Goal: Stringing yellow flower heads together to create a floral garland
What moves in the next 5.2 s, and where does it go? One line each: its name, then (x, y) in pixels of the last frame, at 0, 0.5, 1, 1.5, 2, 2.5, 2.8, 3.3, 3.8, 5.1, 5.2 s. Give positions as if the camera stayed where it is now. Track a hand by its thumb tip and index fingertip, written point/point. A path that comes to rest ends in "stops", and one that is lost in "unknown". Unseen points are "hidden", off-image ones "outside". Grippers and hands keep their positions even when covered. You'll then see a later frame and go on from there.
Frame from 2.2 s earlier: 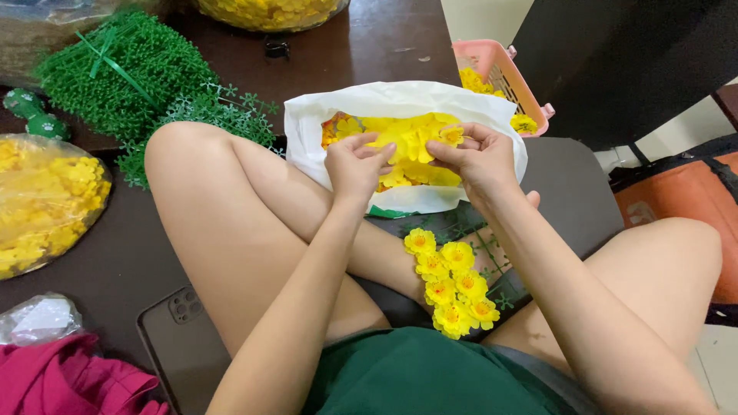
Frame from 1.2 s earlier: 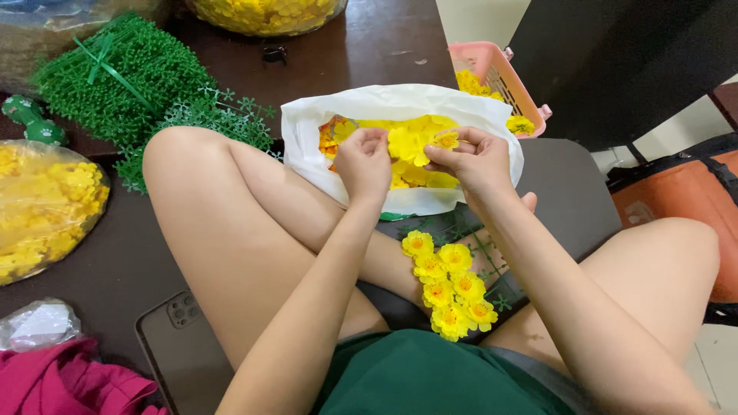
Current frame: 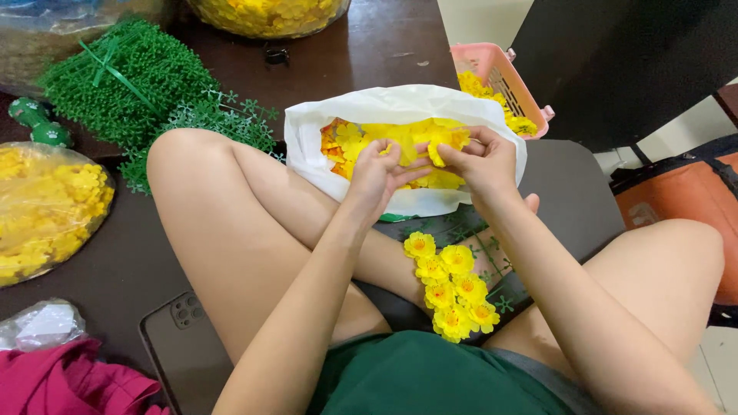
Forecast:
yellow fabric flower head: (445, 146) (452, 138) (439, 141) (456, 129) (446, 139) (457, 135) (450, 143) (450, 138) (466, 136) (454, 142) (455, 142)
left hand: (400, 140)/(406, 142) (423, 153)/(422, 153) (420, 146)/(417, 153) (418, 160)/(409, 164) (421, 138)/(418, 160) (430, 140)/(433, 157) (426, 153)/(422, 158) (426, 152)/(424, 157) (416, 140)/(413, 157) (425, 156)/(412, 144) (420, 157)/(411, 145)
right hand: (439, 147)/(452, 134) (434, 145)/(450, 130) (425, 145)/(435, 134) (440, 135)/(452, 125) (432, 141)/(446, 130) (447, 133)/(458, 122) (438, 147)/(450, 132) (432, 142)/(445, 134) (442, 141)/(465, 131) (432, 150)/(448, 140) (431, 153)/(449, 141)

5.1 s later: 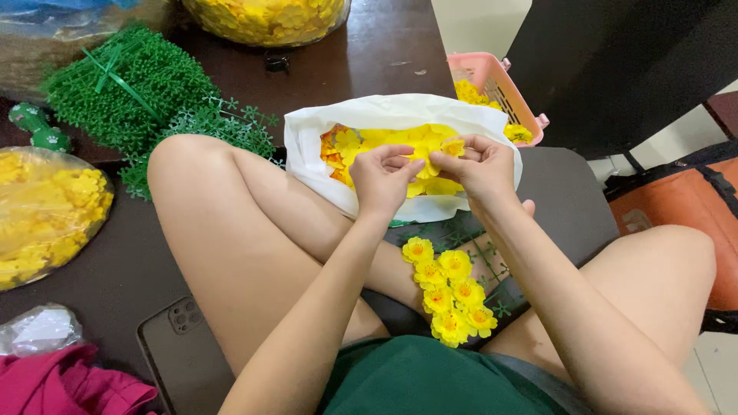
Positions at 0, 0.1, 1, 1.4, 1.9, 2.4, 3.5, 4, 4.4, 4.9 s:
yellow fabric flower head: (452, 148) (453, 148) (470, 144) (470, 142) (467, 144) (467, 145) (461, 147) (451, 154) (417, 189) (424, 183)
left hand: (423, 162)/(411, 150) (419, 163)/(409, 151) (401, 153)/(397, 148) (406, 156)/(389, 153) (397, 144)/(387, 146) (430, 146)/(421, 137) (400, 158)/(382, 142) (400, 166)/(391, 157) (412, 172)/(408, 165) (418, 176)/(421, 166)
right hand: (430, 156)/(446, 146) (429, 158)/(447, 147) (448, 147)/(466, 142) (445, 144)/(465, 138) (443, 145)/(460, 140) (438, 148)/(458, 140) (434, 152)/(456, 143) (436, 156)/(444, 144) (410, 198)/(422, 184) (417, 190)/(432, 176)

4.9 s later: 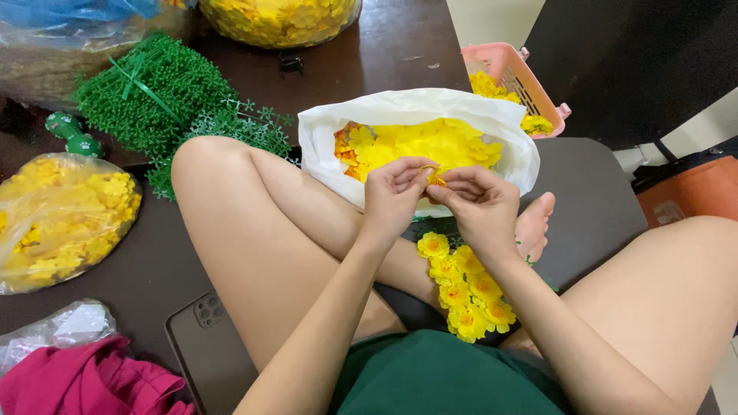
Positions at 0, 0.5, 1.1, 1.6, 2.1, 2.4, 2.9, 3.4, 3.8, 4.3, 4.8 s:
yellow fabric flower head: (436, 179) (431, 186) (454, 188) (479, 179) (446, 178) (448, 184) (447, 188) (468, 194) (468, 206) (451, 233) (450, 233)
left hand: (431, 172)/(433, 161) (427, 183)/(432, 172) (419, 176)/(418, 179) (434, 177)/(435, 173) (435, 163)/(429, 156) (435, 171)/(433, 164) (439, 181)/(440, 175) (449, 225)/(454, 226) (457, 244)/(455, 243) (445, 229)/(447, 221) (441, 227)/(448, 219)
right hand: (429, 186)/(444, 171) (430, 193)/(442, 184) (447, 191)/(453, 179) (466, 181)/(478, 166) (444, 182)/(458, 164) (445, 189)/(458, 173) (450, 191)/(465, 179) (466, 206)/(486, 173) (467, 214)/(474, 201) (449, 242)/(456, 231) (450, 243)/(459, 227)

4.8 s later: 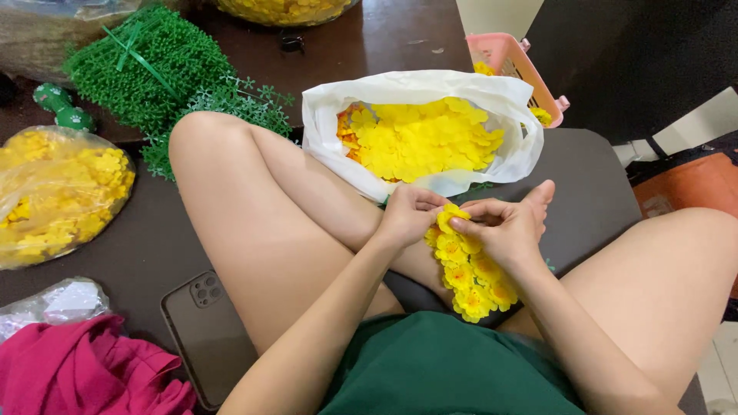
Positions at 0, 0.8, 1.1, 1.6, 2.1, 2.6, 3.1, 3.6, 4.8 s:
left hand: (444, 212)/(450, 204) (443, 213)/(453, 203) (446, 214)/(452, 205) (446, 215)/(454, 210) (412, 172)/(413, 174) (386, 181)/(380, 176) (375, 183)/(361, 178) (379, 180)/(362, 179) (375, 134)/(371, 135)
right hand: (454, 227)/(464, 211) (452, 223)/(462, 212) (452, 222)/(459, 213) (455, 219)/(461, 214) (461, 227)/(468, 223) (422, 176)/(425, 166) (347, 127)/(342, 124) (402, 154)/(402, 150) (401, 159)/(395, 159)

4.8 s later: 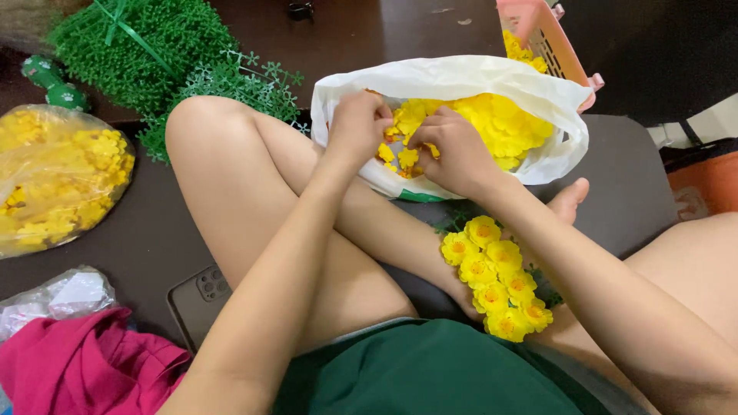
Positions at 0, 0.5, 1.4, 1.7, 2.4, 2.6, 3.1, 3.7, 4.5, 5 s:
yellow fabric flower head: hidden hidden (427, 131) (432, 144) (463, 151) (469, 152) (484, 147) (467, 159) (486, 155) (505, 143)
left hand: (392, 121)/(388, 122) (380, 133)/(386, 119) (419, 130)/(420, 123) (427, 142)/(430, 134) (415, 114)/(407, 114) (427, 118)/(405, 114) (450, 132)/(448, 124) (467, 141)/(460, 137) (472, 148)/(482, 146) (463, 152)/(454, 123)
right hand: (421, 154)/(415, 153) (419, 178)/(421, 177) (436, 134)/(439, 136) (444, 139)/(448, 145) (454, 152)/(464, 140) (458, 155)/(465, 143) (482, 150)/(486, 139) (465, 167)/(480, 153) (474, 157)/(487, 139) (495, 145)/(509, 131)

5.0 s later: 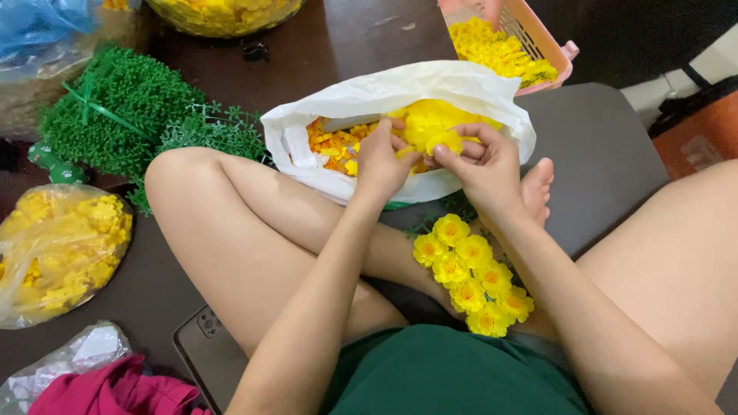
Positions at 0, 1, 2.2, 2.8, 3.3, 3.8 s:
yellow flower garland on green plastic grid: (472, 274) (472, 274) (467, 261) (458, 265) stops
yellow fabric flower head: (444, 143) (425, 163) (463, 210) (419, 214) stops
left hand: (416, 156)/(402, 131) (418, 149)/(418, 146) (413, 230)/(403, 222) (403, 206)/(404, 202) (409, 202)/(410, 195) (403, 205)/(409, 202)
right hand: (433, 147)/(447, 131) (420, 166)/(435, 152) (458, 225)/(464, 202) (421, 221)/(422, 202) (414, 218)/(417, 202) (415, 216)/(420, 205)

